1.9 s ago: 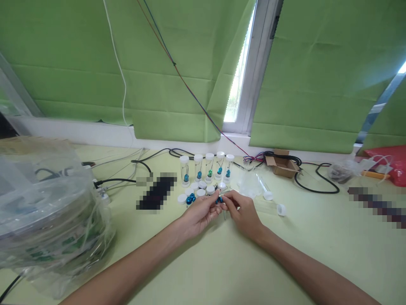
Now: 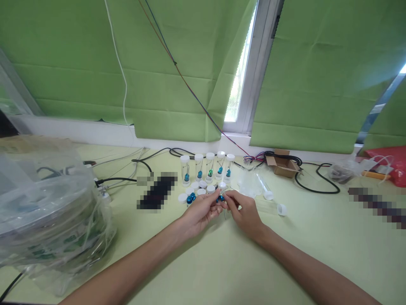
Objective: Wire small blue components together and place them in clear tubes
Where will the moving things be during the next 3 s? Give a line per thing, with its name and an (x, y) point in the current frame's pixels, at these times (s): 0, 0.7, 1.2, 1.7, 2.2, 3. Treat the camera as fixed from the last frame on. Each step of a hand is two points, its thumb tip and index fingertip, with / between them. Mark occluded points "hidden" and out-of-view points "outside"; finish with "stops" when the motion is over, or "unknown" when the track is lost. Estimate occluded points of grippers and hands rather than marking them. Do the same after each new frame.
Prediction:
small blue wired component: (221, 197) (219, 196) (219, 195) (215, 192) stops
left hand: (222, 188)/(223, 200) (219, 188)/(223, 196) (219, 188)/(222, 194) (215, 188)/(215, 193) stops
right hand: (227, 197)/(222, 202) (227, 200)/(219, 196) (227, 197)/(221, 193) (227, 204)/(224, 204) (229, 202)/(225, 200) (228, 200)/(227, 201)

